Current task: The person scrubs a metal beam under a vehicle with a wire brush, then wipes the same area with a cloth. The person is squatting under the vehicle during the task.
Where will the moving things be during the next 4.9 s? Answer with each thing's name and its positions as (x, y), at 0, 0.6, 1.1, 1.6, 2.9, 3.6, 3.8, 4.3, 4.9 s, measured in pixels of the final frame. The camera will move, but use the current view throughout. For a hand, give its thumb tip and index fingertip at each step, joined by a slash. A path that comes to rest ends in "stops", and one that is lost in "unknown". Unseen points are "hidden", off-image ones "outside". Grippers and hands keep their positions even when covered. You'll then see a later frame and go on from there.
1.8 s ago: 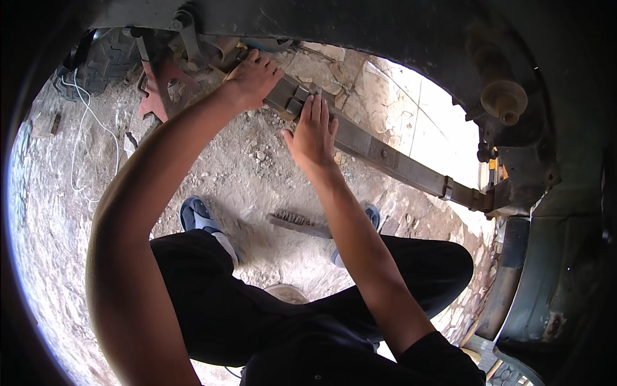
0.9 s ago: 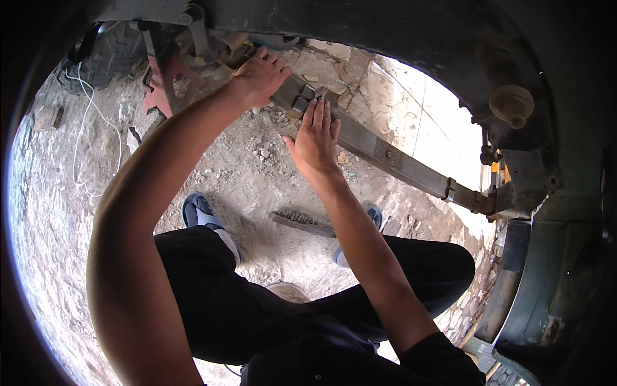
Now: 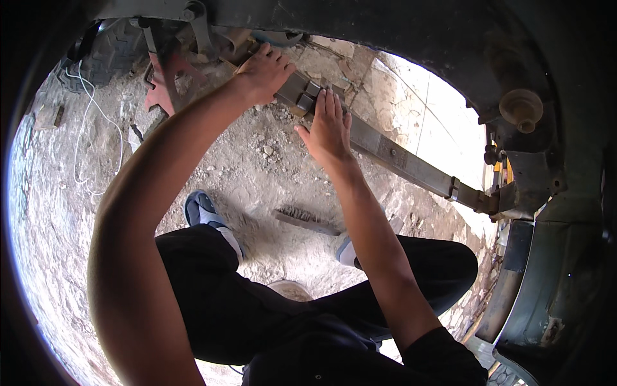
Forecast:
small gray-brown abrasive cloth: (335, 94) (330, 96) (329, 100) (324, 106) (332, 96) (332, 97) (332, 93) (330, 111) (329, 121)
left hand: (269, 98)/(287, 65) (264, 99)/(285, 66) (262, 98)/(284, 66) (264, 98)/(283, 66) (264, 97)/(285, 65) (263, 98)/(285, 66) (265, 98)/(286, 66) (261, 104)/(282, 68) (316, 113)/(331, 104)
right hand: (296, 129)/(323, 92) (297, 132)/(320, 96) (291, 142)/(315, 103) (284, 149)/(312, 110) (296, 128)/(324, 90) (292, 136)/(319, 99) (295, 130)/(321, 93) (306, 142)/(318, 119) (330, 127)/(334, 118)

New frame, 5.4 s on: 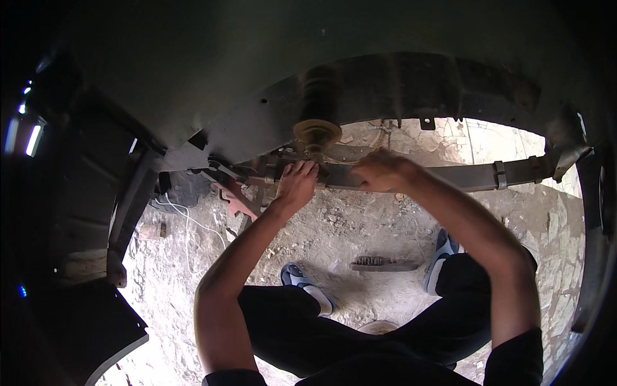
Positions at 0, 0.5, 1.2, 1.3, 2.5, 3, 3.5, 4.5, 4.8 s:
small gray-brown abrasive cloth: hidden hidden hidden hidden (306, 165) (310, 166) (310, 161) (304, 154) (294, 153)
left hand: (313, 177)/(316, 164) (323, 182)/(318, 162) (316, 186)/(312, 167) (318, 187)/(313, 168) (318, 201)/(309, 175) (320, 183)/(310, 177) (312, 177)/(309, 170) (307, 179)/(311, 161) (303, 179)/(307, 163)
right hand: (361, 186)/(355, 174) (398, 190)/(390, 177) (383, 194)/(383, 189) (383, 195)/(383, 187) (418, 194)/(406, 168) (414, 197)/(401, 169) (410, 196)/(402, 170) (419, 176)/(421, 154) (421, 179)/(420, 158)

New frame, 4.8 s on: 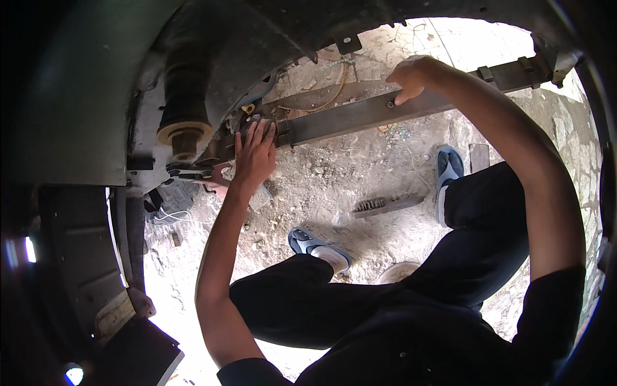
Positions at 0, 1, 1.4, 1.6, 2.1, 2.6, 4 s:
small gray-brown abrasive cloth: (254, 123) (259, 120) (262, 116) (260, 122) (256, 120) (262, 138) hidden
left hand: (272, 145)/(271, 127) (274, 146)/(272, 128) (274, 139)/(271, 120) (274, 145)/(272, 127) (274, 142)/(272, 124) (278, 162)/(275, 142) (296, 146)/(276, 124)
right hand: (398, 104)/(392, 82) (396, 120)/(364, 96) (396, 122)/(364, 95) (397, 122)/(365, 95) (394, 118)/(364, 93) (396, 121)/(366, 93) (403, 123)/(368, 94)

